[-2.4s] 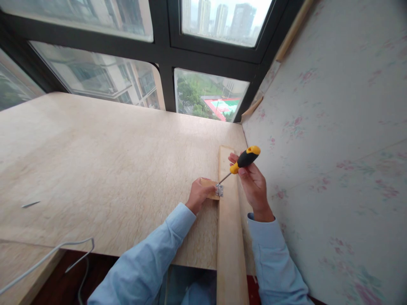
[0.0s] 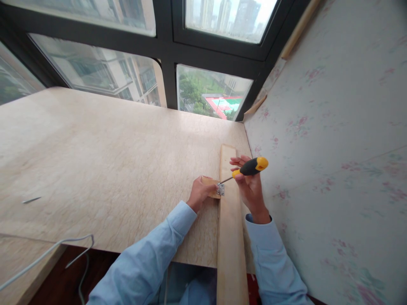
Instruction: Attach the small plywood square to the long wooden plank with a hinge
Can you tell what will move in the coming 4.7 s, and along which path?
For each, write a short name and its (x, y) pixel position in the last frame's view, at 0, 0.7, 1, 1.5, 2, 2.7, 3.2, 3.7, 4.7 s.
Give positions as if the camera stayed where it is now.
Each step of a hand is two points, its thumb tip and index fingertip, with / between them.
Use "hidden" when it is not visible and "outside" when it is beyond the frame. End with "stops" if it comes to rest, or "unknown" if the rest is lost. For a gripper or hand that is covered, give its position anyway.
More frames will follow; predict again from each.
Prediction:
right hand: (236, 174)/(240, 158) (235, 173)/(244, 159) (245, 173)/(250, 152) (246, 171)/(243, 156) (244, 171)/(247, 155) (245, 172)/(248, 154) (237, 171)/(238, 164) (233, 174)/(239, 165) (244, 171)/(241, 155)

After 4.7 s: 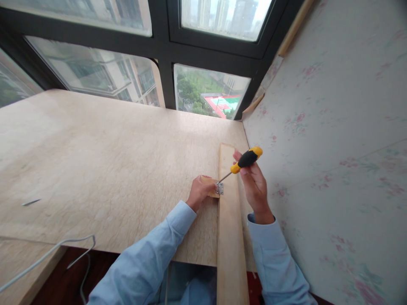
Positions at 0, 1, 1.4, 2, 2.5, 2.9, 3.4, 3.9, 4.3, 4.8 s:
yellow and black screwdriver: (242, 163) (235, 170) (241, 166) (233, 159) (233, 157) (235, 157) (234, 159) (232, 161) stops
right hand: (242, 170)/(240, 153) (226, 178)/(229, 167) (235, 172)/(239, 149) (233, 167)/(237, 141) (230, 170)/(235, 136) (227, 170)/(238, 133) (227, 171)/(231, 142) (223, 173)/(226, 156) (224, 175)/(230, 162) (228, 174)/(228, 161)

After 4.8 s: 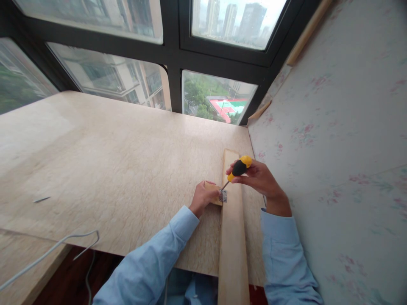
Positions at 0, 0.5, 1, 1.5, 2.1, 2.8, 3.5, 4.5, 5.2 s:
right hand: (233, 182)/(233, 169) (239, 175)/(234, 156) (238, 179)/(235, 155) (231, 181)/(235, 155) (237, 180)/(239, 154) (238, 179)/(238, 154) (239, 181)/(239, 157) (240, 179)/(243, 150) (244, 180)/(240, 157)

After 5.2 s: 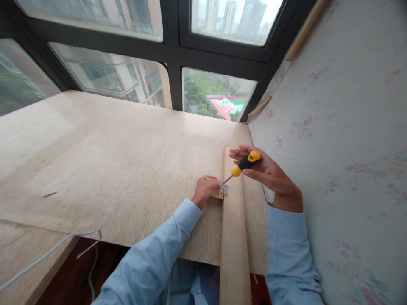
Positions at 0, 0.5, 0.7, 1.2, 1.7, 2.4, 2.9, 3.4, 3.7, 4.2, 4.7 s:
right hand: (244, 171)/(239, 150) (245, 171)/(246, 141) (236, 167)/(242, 149) (240, 169)/(238, 150) (246, 165)/(243, 143) (244, 171)/(241, 152) (242, 163)/(243, 143) (236, 165)/(242, 157) (241, 176)/(239, 155) (235, 152)/(242, 149) (233, 164)/(241, 151)

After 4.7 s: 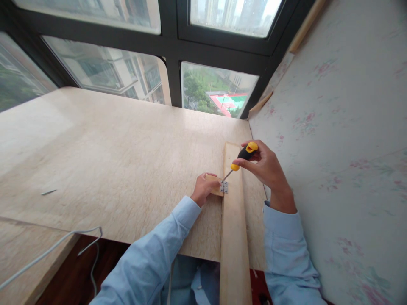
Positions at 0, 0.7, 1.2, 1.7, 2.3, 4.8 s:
yellow and black screwdriver: (241, 159) (245, 157) (249, 156) (253, 177) stops
long metal screw: (49, 192) (49, 192) (49, 192) (49, 192) (49, 192) outside
right hand: (233, 161)/(242, 148) (234, 154)/(247, 148) (246, 145)/(257, 142) (243, 165)/(249, 165) (239, 172)/(245, 171) (55, 204)/(56, 203)

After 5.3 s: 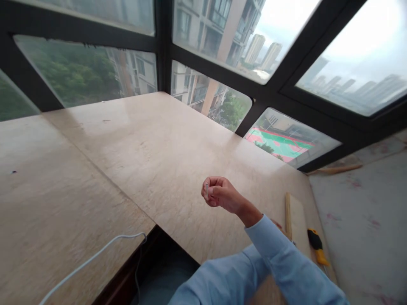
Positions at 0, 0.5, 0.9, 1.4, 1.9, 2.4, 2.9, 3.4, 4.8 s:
yellow and black screwdriver: (319, 251) (319, 251) (319, 251) (319, 251) (319, 251) (319, 251) (319, 251) (319, 251) (377, 261)
long metal screw: (207, 190) (316, 242) (310, 248) (302, 248) (301, 247) (308, 252) (306, 252) (309, 252) (337, 262)
right hand: (206, 193)/(207, 192) (311, 243)/(304, 241) (306, 245)/(305, 246) (298, 251)/(294, 249) (296, 250)/(292, 248) (305, 252)/(298, 249) (302, 251)/(297, 252) (308, 250)/(299, 250) (383, 268)/(373, 252)

